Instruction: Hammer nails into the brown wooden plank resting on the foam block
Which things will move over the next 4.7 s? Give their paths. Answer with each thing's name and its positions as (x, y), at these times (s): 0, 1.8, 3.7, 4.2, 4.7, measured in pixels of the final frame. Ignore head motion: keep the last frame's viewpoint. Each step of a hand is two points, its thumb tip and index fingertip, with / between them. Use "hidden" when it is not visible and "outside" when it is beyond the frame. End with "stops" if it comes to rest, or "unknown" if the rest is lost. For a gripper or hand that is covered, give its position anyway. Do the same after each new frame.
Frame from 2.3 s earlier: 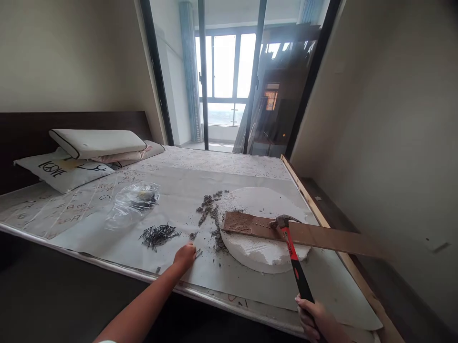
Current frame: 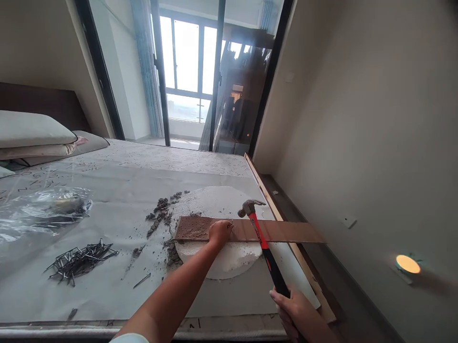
red and black claw hammer: (267, 252) (258, 246) (253, 263) (254, 264) (281, 283)
left hand: (233, 226)/(232, 231) (230, 230)/(230, 233) (220, 221)/(222, 221) (205, 229)/(207, 231) (133, 294)/(138, 296)
right hand: (268, 291)/(273, 300) (261, 287)/(271, 293) (265, 310)/(268, 305) (260, 307)/(272, 311) outside

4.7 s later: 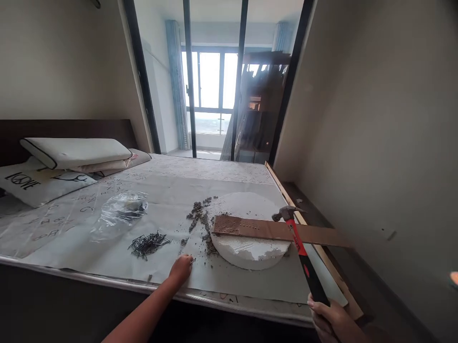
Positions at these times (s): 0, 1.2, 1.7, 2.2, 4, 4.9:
red and black claw hammer: (304, 259) (308, 261) (306, 255) (304, 249) hidden (275, 248)
small metal nail: (193, 259) (263, 216) (263, 218) (264, 222) (254, 223) hidden
left hand: (189, 265)/(192, 268) (266, 216)/(260, 222) (264, 217)/(260, 224) (264, 219)/(261, 225) (251, 215)/(255, 212) (236, 260)/(238, 260)
right hand: (304, 299)/(312, 313) (315, 295)/(321, 310) unknown

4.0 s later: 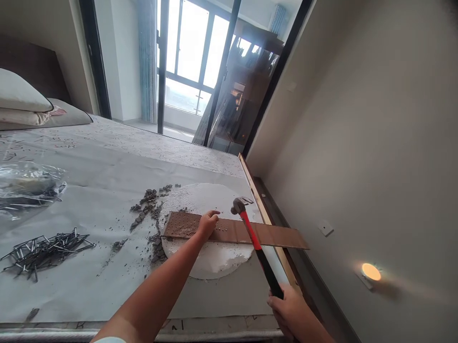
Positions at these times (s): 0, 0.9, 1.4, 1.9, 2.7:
red and black claw hammer: hidden (240, 267) (224, 291) (194, 293) (202, 293)
left hand: (216, 219)/(221, 215) (184, 292)/(188, 289) outside (149, 315)/(153, 321) (201, 234)/(204, 225)

